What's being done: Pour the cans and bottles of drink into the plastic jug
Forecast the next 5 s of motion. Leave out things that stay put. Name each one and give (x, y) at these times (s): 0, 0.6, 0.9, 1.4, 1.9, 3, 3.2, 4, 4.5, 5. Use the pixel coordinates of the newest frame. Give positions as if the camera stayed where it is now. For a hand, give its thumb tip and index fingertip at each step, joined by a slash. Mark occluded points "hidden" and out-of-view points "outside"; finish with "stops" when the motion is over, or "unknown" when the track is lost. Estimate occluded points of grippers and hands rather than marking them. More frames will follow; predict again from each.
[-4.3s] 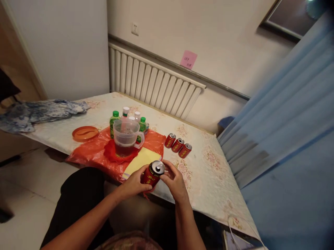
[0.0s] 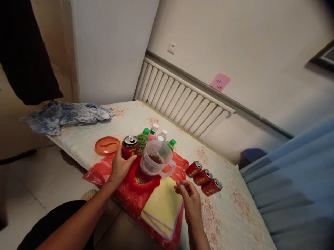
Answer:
red drink can with black rim: (129, 147) (128, 149) (128, 149) (143, 155) (149, 158) (150, 161) stops
clear plastic jug: (154, 162) (154, 160) (153, 158) (166, 167) (172, 175) (172, 174) (172, 174) (173, 174) (173, 174) (175, 174)
left hand: (136, 154)/(127, 144) (131, 155)/(125, 144) (131, 155)/(125, 143) (142, 164)/(138, 149) (146, 168)/(145, 153) stops
right hand: (180, 184)/(180, 183) (169, 161)/(169, 171) (169, 157)/(172, 169) (189, 154)/(194, 170) (192, 156)/(199, 173) (186, 154)/(194, 166) (185, 153)/(193, 166) (185, 152)/(194, 165) (186, 152)/(195, 165) (188, 151)/(197, 164)

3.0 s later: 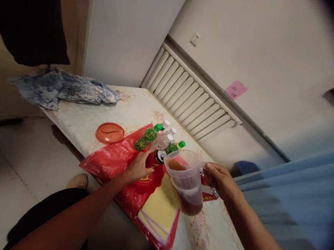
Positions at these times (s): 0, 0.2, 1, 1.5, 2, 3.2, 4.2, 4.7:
red drink can with black rim: (156, 158) (156, 158) (156, 159) (155, 159) (156, 159) (156, 158) (155, 157) (146, 146)
clear plastic jug: (186, 182) (186, 182) (187, 182) (188, 182) (190, 183) (191, 182) (181, 179) (170, 164)
left hand: (151, 168)/(154, 151) (151, 168)/(154, 151) (151, 167)/(154, 151) (150, 167)/(153, 151) (151, 168)/(154, 150) (151, 167)/(155, 149) (151, 167)/(152, 150) (147, 157)/(143, 141)
right hand: (206, 163)/(210, 178) (205, 162)/(210, 178) (206, 162)/(212, 177) (208, 162)/(214, 177) (210, 161)/(216, 177) (210, 161)/(216, 176) (207, 167)/(210, 183) (200, 161)/(198, 173)

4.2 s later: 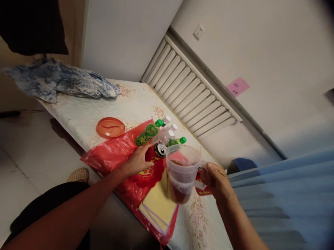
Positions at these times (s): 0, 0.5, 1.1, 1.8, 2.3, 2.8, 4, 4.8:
red drink can with black rim: (156, 152) (147, 141) (143, 137) (133, 153) (171, 194) (195, 225) (218, 209) (215, 199)
clear plastic jug: (182, 174) (171, 159) (163, 153) stops
left hand: (152, 162)/(153, 145) (148, 151)/(144, 136) (144, 147)/(140, 132) (138, 164)/(129, 148) (174, 211)/(168, 184) (195, 241)/(192, 211) (167, 193)/(169, 191) (166, 192)/(168, 188)
right hand: (208, 162)/(210, 177) (201, 156)/(199, 168) (184, 160)/(181, 169) (191, 169)/(184, 167) (184, 220)/(186, 198) (194, 241)/(198, 214) (217, 209)/(220, 206) (212, 198)/(217, 196)

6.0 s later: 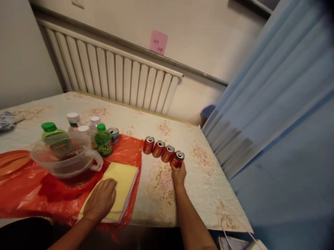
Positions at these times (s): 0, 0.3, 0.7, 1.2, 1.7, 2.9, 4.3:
right hand: (173, 165)/(177, 160) (173, 165)/(178, 160) (173, 165)/(178, 160) (173, 165)/(177, 160) (173, 165)/(177, 160) (173, 165)/(177, 161) (157, 187)/(157, 183)

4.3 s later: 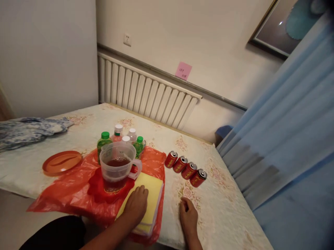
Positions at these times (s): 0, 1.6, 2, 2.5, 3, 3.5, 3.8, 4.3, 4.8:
clear plastic jug: (117, 167) (117, 167) (117, 167) (117, 167) (117, 167) (117, 167) (117, 167) (116, 163) (132, 151)
green drink can: (144, 144) hidden (155, 161) (151, 191) (143, 199) (132, 201) (132, 203) (127, 204) (125, 197)
left hand: (142, 198)/(146, 196) (144, 199)/(149, 199) (146, 193)/(149, 184) (148, 206)/(152, 182) (138, 216)/(149, 190) (123, 221)/(139, 191) (121, 222)/(137, 193) (115, 225)/(133, 195) (115, 215)/(132, 186)

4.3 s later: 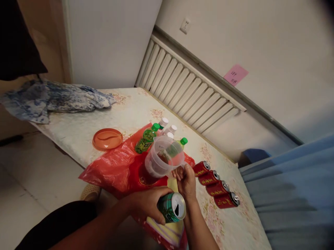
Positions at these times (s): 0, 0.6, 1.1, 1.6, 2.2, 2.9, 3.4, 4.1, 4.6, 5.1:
clear plastic jug: (163, 158) (195, 156) (213, 183) (205, 187) (196, 192) stops
green drink can: (172, 208) (170, 198) (164, 171) (162, 169) stops
left hand: (163, 228)/(175, 199) (161, 216)/(174, 188) (162, 183)/(166, 165) (158, 179)/(163, 161) stops
right hand: (186, 163)/(183, 175) (230, 157)/(231, 172) (250, 173)/(255, 193) unknown

